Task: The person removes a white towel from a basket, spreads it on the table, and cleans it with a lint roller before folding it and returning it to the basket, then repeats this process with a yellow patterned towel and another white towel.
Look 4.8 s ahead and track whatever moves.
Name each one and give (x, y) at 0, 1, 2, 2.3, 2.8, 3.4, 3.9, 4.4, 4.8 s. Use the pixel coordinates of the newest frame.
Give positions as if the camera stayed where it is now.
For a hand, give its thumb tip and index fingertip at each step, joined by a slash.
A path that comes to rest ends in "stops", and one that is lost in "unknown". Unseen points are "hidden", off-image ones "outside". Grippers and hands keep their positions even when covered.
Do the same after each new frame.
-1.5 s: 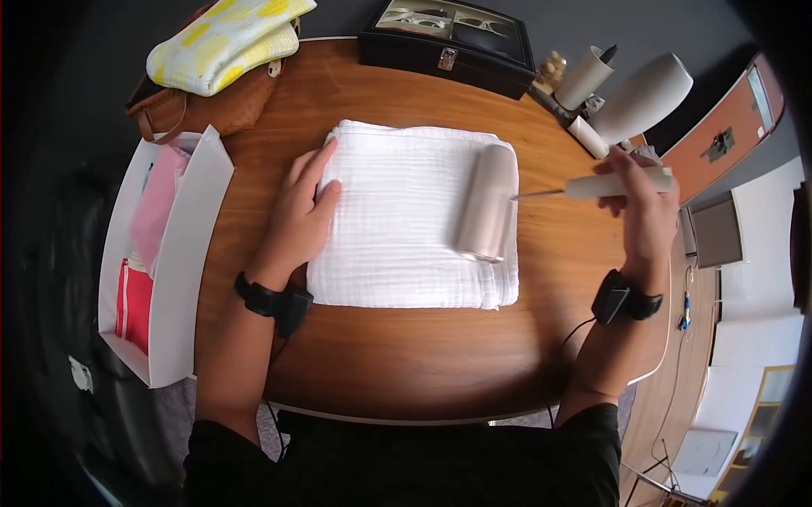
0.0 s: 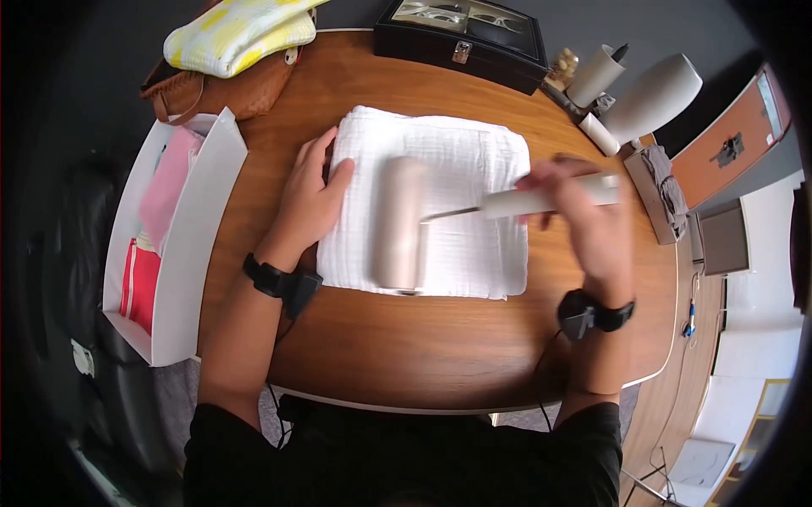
lint roller: (431, 218) (365, 221) (389, 288) (362, 145) (427, 259) (458, 277) (427, 164) (442, 148) (491, 247)
left hand: (346, 164)/(336, 131) (300, 135)/(335, 140) (279, 130)/(327, 127) (276, 131)/(313, 122) (294, 134)/(327, 129) (302, 137)/(332, 130) (332, 154)/(324, 130) (342, 164)/(329, 135) (349, 171)/(336, 140)
right hand: (548, 170)/(525, 173) (458, 256)/(450, 232) (429, 370)/(440, 365) (388, 244)/(399, 215) (468, 326)/(474, 318) (489, 348)/(499, 333) (450, 257)/(466, 226) (471, 218)/(471, 206) (533, 321)/(532, 311)

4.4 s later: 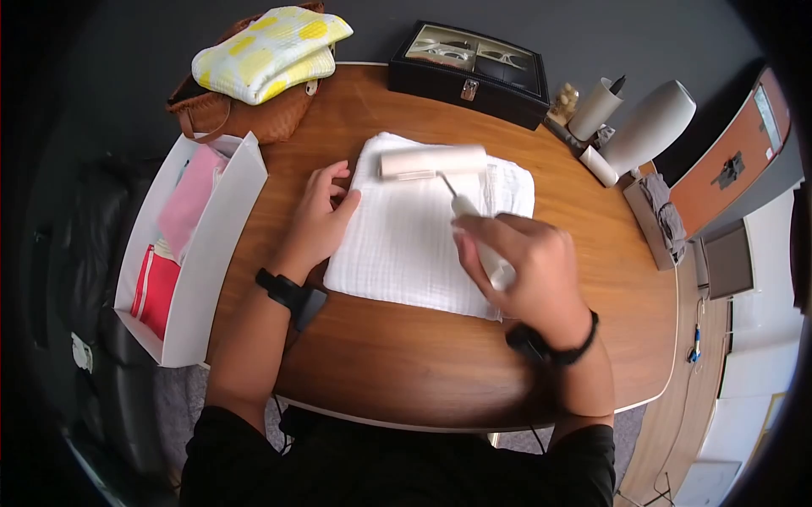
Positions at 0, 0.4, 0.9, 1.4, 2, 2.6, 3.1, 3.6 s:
folded white towel: (430, 226) (430, 226) (430, 226) (442, 235) (450, 213) (271, 36) (267, 32) (269, 24)
lint roller: (448, 184) (488, 270) (501, 183) (543, 218) (591, 285) (613, 310) (594, 316) (547, 270)
left hand: (357, 194)/(346, 165) (364, 200)/(353, 171) (372, 206)/(358, 186) (383, 202)/(364, 201) (423, 149)/(405, 128) (205, 48)/(209, 53) (209, 31)/(217, 41) (215, 17)/(226, 19)
right hand: (471, 246)/(472, 235) (524, 335)/(523, 326) (529, 240)/(527, 228) (553, 258)/(556, 256) (623, 291)/(628, 291) (633, 290)/(641, 297) (606, 291)/(617, 299) (558, 306)/(564, 307)

